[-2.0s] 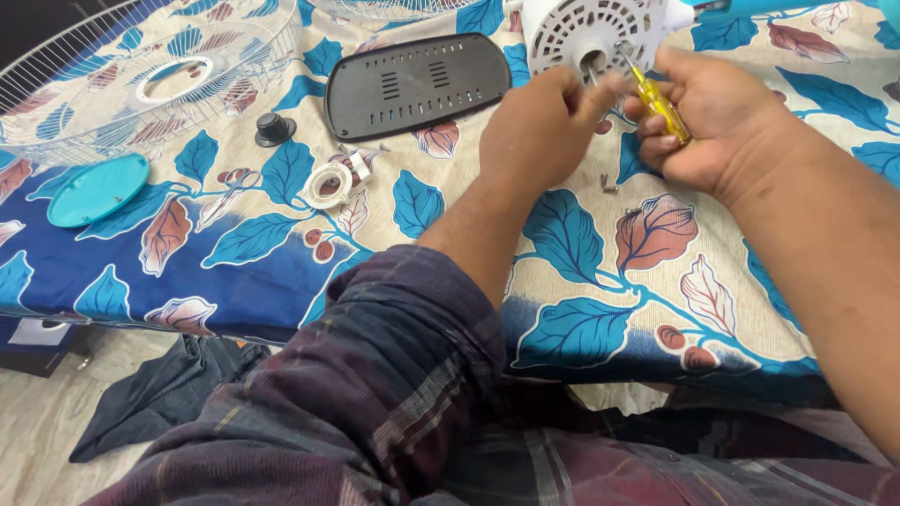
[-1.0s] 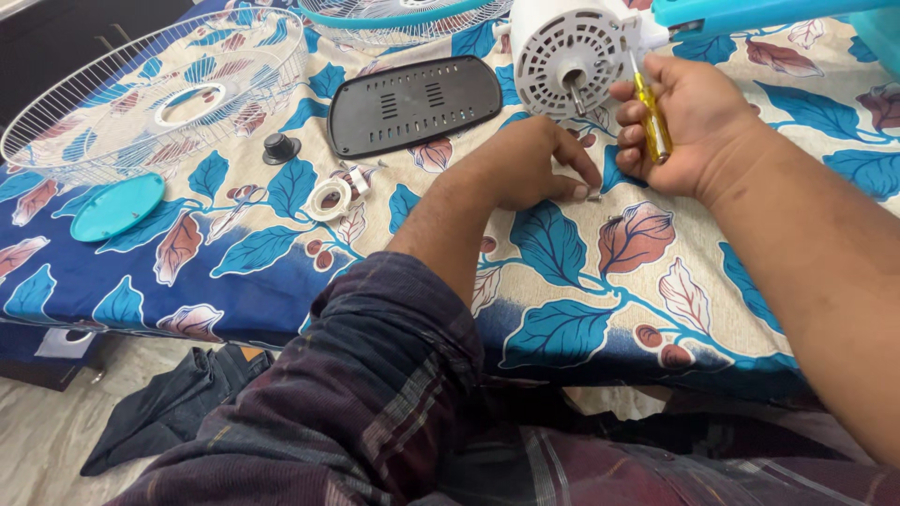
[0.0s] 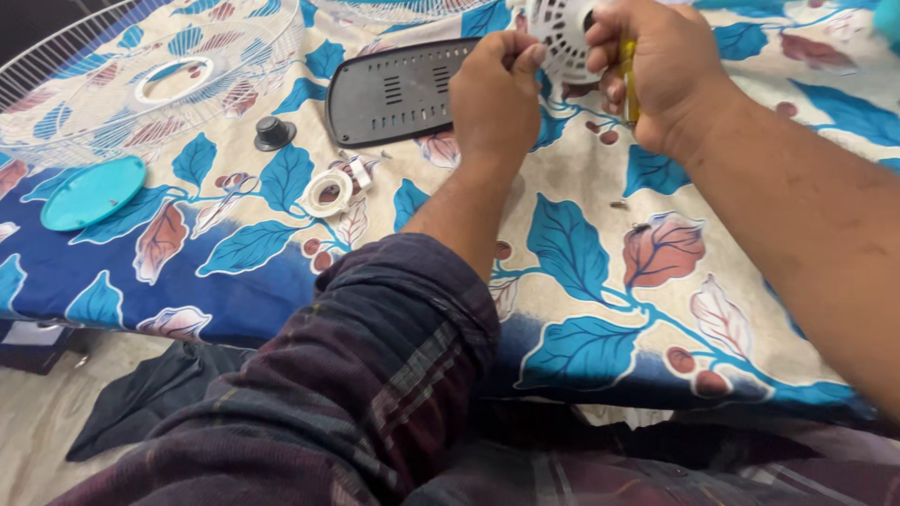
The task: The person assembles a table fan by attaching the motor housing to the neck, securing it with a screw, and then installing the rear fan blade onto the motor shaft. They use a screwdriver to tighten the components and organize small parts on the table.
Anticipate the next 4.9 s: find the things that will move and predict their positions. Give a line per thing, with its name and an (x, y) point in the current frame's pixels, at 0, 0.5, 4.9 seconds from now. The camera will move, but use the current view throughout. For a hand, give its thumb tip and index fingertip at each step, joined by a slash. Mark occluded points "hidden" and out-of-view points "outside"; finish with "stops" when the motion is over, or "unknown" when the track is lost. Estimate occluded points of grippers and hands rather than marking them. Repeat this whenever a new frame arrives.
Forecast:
yellow-handled screwdriver: (630, 77) (628, 88) (682, 15)
table fan body with white motor housing and turquoise neck: (577, 28) (584, 21) (615, 17)
left hand: (540, 45)/(531, 48) (544, 4)/(551, 21) unknown
right hand: (609, 10)/(601, 40) outside/(604, 19) outside

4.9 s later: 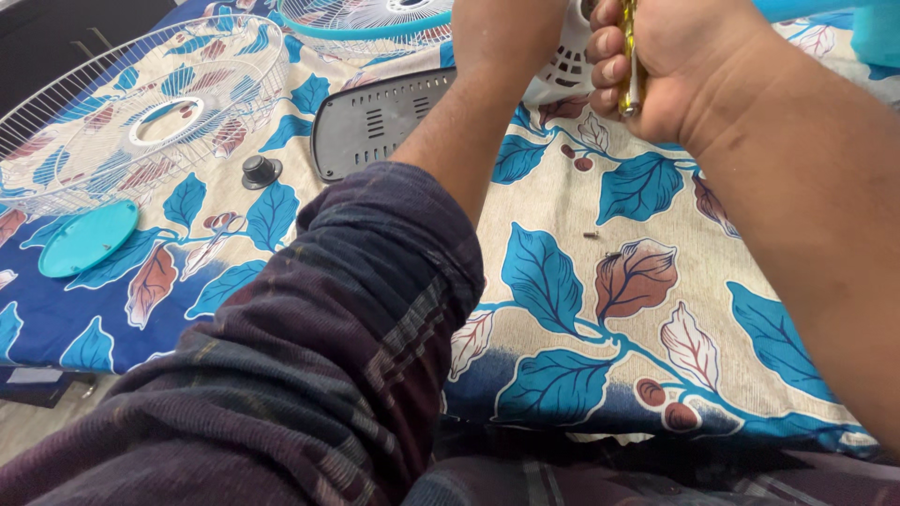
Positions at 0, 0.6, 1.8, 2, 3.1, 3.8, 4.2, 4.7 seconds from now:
yellow-handled screwdriver: (630, 49) (618, 175) hidden hidden (696, 206) stops
table fan body with white motor housing and turquoise neck: (570, 49) (583, 66) (574, 79) (574, 79) (570, 73) (553, 54) (548, 57) (553, 39)
right hand: outside/(619, 15) (574, 114)/(579, 148) (586, 222)/(591, 207) (586, 225)/(594, 213) (668, 124)/(669, 122) (613, 93)/outside (594, 75)/outside (609, 76)/outside

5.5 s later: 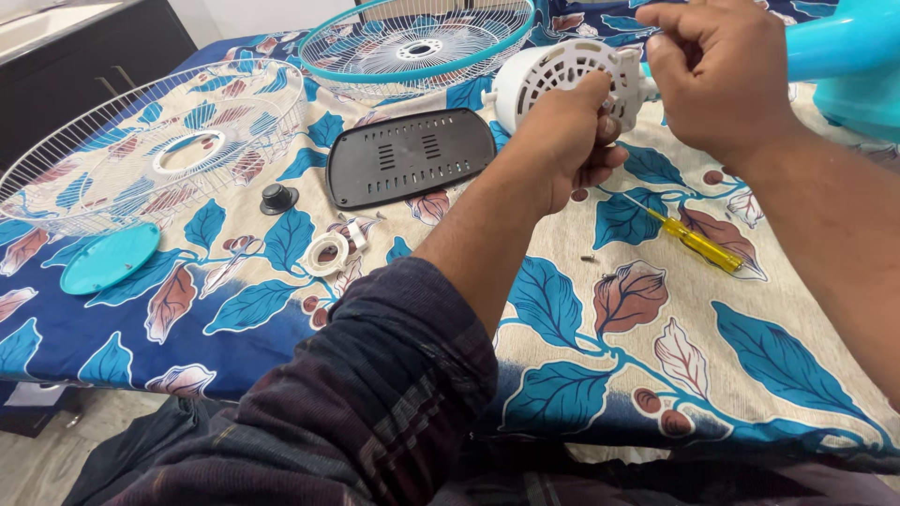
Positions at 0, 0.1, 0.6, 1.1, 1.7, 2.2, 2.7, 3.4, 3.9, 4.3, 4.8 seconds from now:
table fan body with white motor housing and turquoise neck: (565, 84) (563, 81) (566, 26) (562, 28) (560, 32) (559, 35) stops
left hand: (602, 83)/(606, 118) (609, 74)/(615, 110) (647, 17)/(644, 69) (645, 28)/(647, 70) (645, 30)/(647, 70) (643, 32)/(647, 75) (640, 39)/(647, 84) (641, 46)/(651, 87) stops
right hand: (656, 52)/(639, 23) (644, 63)/(628, 37) (642, 18)/(632, 33) (627, 11)/(627, 10) (616, 23)/(620, 8) (603, 26)/(620, 13) (590, 29)/(611, 34) (597, 32)/(629, 30) (616, 20)/(621, 21) (624, 28)/(629, 29) (621, 27)/(621, 36)

